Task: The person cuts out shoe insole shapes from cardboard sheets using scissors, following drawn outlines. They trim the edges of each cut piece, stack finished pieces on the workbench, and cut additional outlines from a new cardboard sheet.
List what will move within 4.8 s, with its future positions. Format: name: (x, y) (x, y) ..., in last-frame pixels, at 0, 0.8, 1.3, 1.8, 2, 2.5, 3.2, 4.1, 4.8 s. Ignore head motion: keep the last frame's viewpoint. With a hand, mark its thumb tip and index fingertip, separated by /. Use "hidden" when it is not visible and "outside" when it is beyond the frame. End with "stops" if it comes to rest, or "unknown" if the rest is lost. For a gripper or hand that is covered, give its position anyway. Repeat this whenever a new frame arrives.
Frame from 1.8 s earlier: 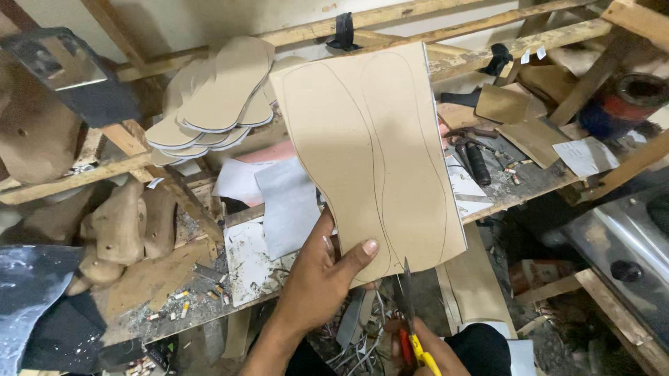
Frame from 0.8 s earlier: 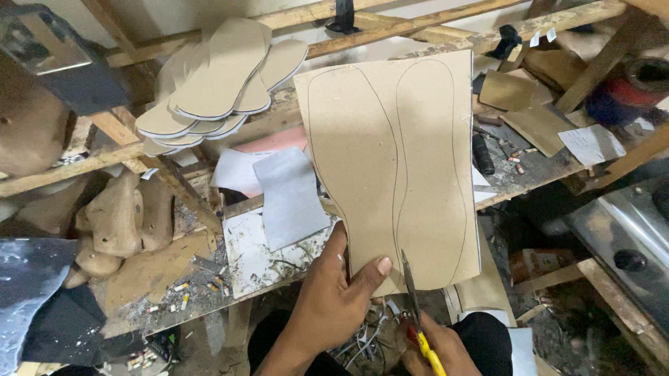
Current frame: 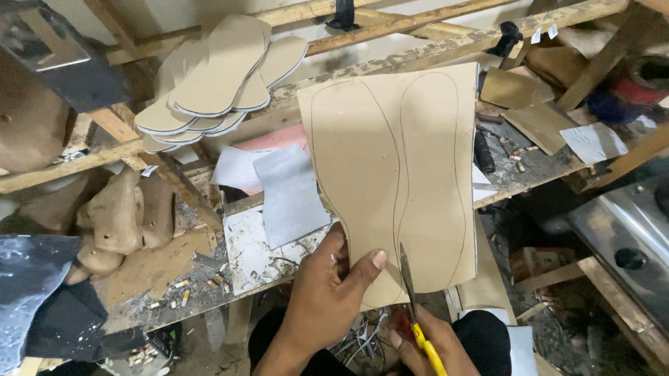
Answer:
yellow and red handled scissors: (413, 313) (412, 316) (407, 320) (412, 325) (418, 333) (430, 348) (427, 321) (405, 270) (408, 290)
cardboard sheet with drawn outlines: (395, 180) (384, 192) (369, 196) (380, 212) (381, 221) (381, 218) (388, 229) (386, 227) (386, 244)
left hand: (379, 253)/(378, 232) (380, 261)/(378, 239) (371, 252)/(373, 247) (377, 268)/(374, 267) (381, 270)/(381, 264) (385, 266)/(384, 264) (385, 270)/(383, 264) (389, 273)/(384, 261) (365, 262)/(363, 252)
right hand: (400, 341)/(393, 318) (403, 341)/(396, 313) (400, 347)/(393, 319) (391, 348)/(382, 323) (394, 343)/(386, 304) (401, 338)/(393, 311) (413, 330)/(398, 308) (405, 335)/(398, 295) (401, 335)/(394, 306)

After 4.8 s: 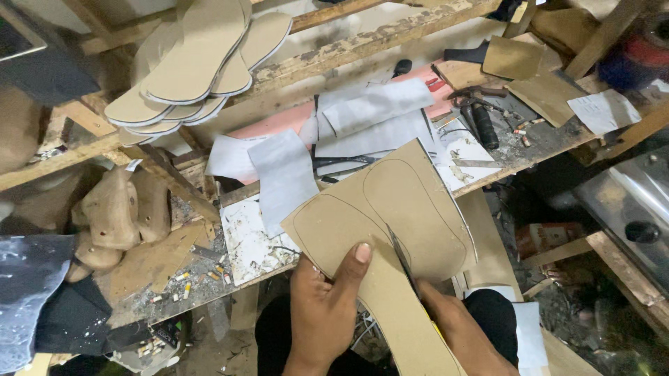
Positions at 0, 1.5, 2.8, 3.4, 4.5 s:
yellow and red handled scissors: (410, 274) (430, 303) (440, 302) (464, 313) (426, 284)
cardboard sheet with drawn outlines: (385, 230) (424, 252) (470, 269) (472, 279) (454, 237)
cardboard insole: hidden hidden (388, 310) (372, 317) (306, 222)
left hand: (362, 249)/(361, 238) (376, 244)/(379, 237) (401, 258)/(404, 258) (404, 275)/(403, 277) (374, 222)/(368, 212)
right hand: (404, 319)/(396, 290) (422, 325)/(418, 305) (422, 321)/(425, 286) (464, 339)/(461, 315) (401, 290)/(396, 269)

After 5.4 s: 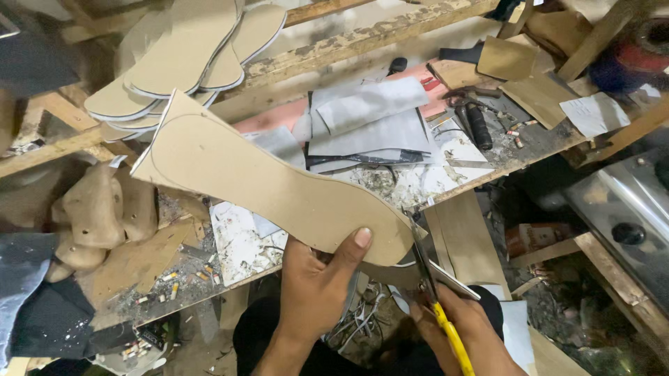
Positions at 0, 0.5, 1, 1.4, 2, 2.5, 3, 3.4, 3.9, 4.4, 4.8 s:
yellow and red handled scissors: (435, 301) (440, 308) (443, 304) (434, 301) (440, 312) (438, 313) (442, 316) (454, 350) (412, 264) (417, 274) (422, 282)
cardboard insole: (277, 190) (314, 182) (329, 179) (346, 198) (353, 207) (372, 242) (385, 265) (390, 290) (405, 304) (416, 322) (416, 323)
left hand: (363, 232)/(357, 216) (379, 249)/(379, 236) (386, 251)/(383, 226) (383, 246)/(374, 219) (369, 247)/(363, 220) (377, 246)/(379, 229) (389, 263)/(391, 245) (382, 255)/(384, 243) (390, 268)/(391, 258) stops
right hand: (421, 316)/(413, 292) (423, 324)/(416, 304) (430, 325)/(422, 303) (415, 321)/(407, 297) (432, 333)/(426, 327) (429, 335)/(424, 324) (429, 331)/(415, 284) (417, 341)/(408, 299) (424, 338)/(417, 284) (425, 310)/(411, 298) (422, 332)/(406, 290)

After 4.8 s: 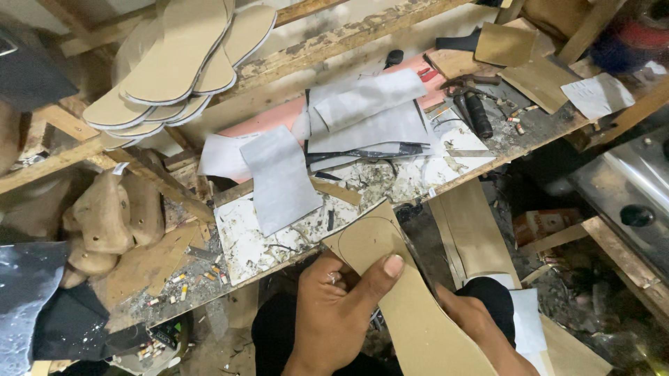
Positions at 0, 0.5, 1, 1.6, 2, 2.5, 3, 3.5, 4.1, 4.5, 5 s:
yellow and red handled scissors: (426, 274) (437, 302) (437, 300) (442, 289) (451, 288) (456, 293) (430, 305) (417, 308) (426, 313) (431, 310) (433, 313)
cardboard insole: (418, 313) (416, 327) (402, 330) (363, 332) (323, 321) (306, 317) (244, 195) (260, 281) (253, 249) (256, 227) (277, 186)
left hand: (394, 264)/(393, 251) (397, 262)/(402, 256) (399, 268)/(405, 260) (392, 256)/(396, 253) (386, 250)/(384, 248) (384, 255)/(381, 252) (338, 248)/(315, 224) (375, 260)/(361, 254) (376, 255)/(363, 246) (384, 259)/(383, 256) (379, 259)/(376, 251)
right hand: (428, 323)/(411, 282) (426, 313)/(411, 277) (425, 318)/(407, 277) (420, 307)/(419, 293) (435, 306)/(447, 297) (449, 317)/(447, 294) (405, 316)/(407, 315) (388, 319)/(381, 282) (399, 321)/(392, 301) (403, 321)/(393, 298) (419, 330)/(410, 312)

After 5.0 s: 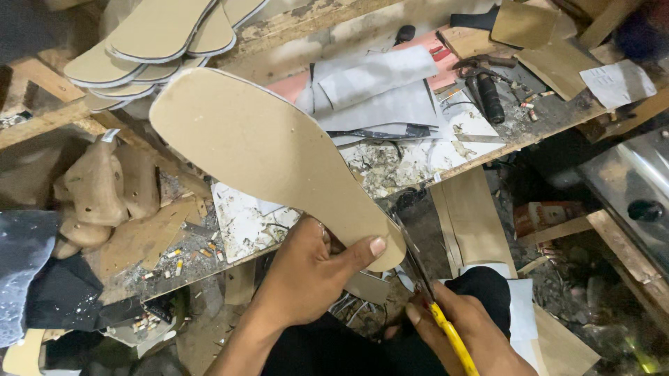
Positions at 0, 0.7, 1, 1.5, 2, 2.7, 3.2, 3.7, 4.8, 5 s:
yellow and red handled scissors: (430, 299) (436, 300) (469, 283) (482, 292) (463, 313) (381, 253) (417, 265) (449, 303) (386, 281) (366, 281)
cardboard sheet with drawn outlines: (367, 287) (367, 287) (367, 287) (367, 287) (367, 287) (367, 287) (367, 287) (367, 287) (367, 287) (349, 261)
cardboard insole: (277, 162) (322, 166) (354, 168) (391, 172) (182, 52) (324, 212) (310, 243) outside hidden hidden
left hand: (380, 242)/(376, 235) (389, 254)/(389, 238) (389, 250)/(382, 218) (361, 229)/(345, 179) (177, 19)/outside (325, 201)/(305, 170) (294, 243)/(271, 218) outside (328, 186)/(318, 163) (334, 192)/(324, 168)
right hand: (415, 315)/(407, 298) (418, 313)/(409, 300) (441, 286)/(441, 295) (450, 293)/(454, 284) (442, 331)/(442, 320) (375, 235)/(357, 251) (405, 246)/(382, 254) (416, 305)/(413, 303) (373, 285)/(380, 267) (349, 275)/(357, 259)

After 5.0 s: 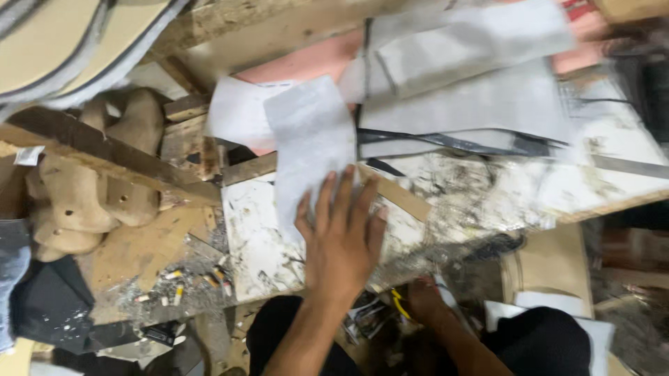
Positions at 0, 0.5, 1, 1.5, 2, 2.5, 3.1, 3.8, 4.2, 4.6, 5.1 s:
yellow and red handled scissors: (400, 303) (388, 304) (562, 374) (555, 346) (464, 372) (466, 357) (465, 351) (475, 367) (470, 355) (479, 375) outside
cardboard sheet with drawn outlines: (381, 304) (387, 327) (498, 322) (443, 255) (393, 250) (409, 235) (408, 240) (411, 276) (417, 282) (434, 311) (430, 313)
left hand: (380, 215)/(369, 181) (379, 213)/(367, 186) (395, 287)/(391, 272) (434, 374)/(429, 304) (450, 373)/(418, 289) (466, 365)/(434, 293) (471, 370)/(439, 289) outside/(432, 295) outside/(427, 290) outside/(450, 303) outside/(452, 297)
right hand: (381, 292)/(392, 273) (375, 309)/(381, 302) (514, 350)/(523, 345) (530, 367)/(569, 346) (454, 350)/(427, 333) (435, 375)/(442, 340) (449, 365)/(452, 334) outside/(454, 329) (462, 369)/(460, 332) outside/(449, 345) outside

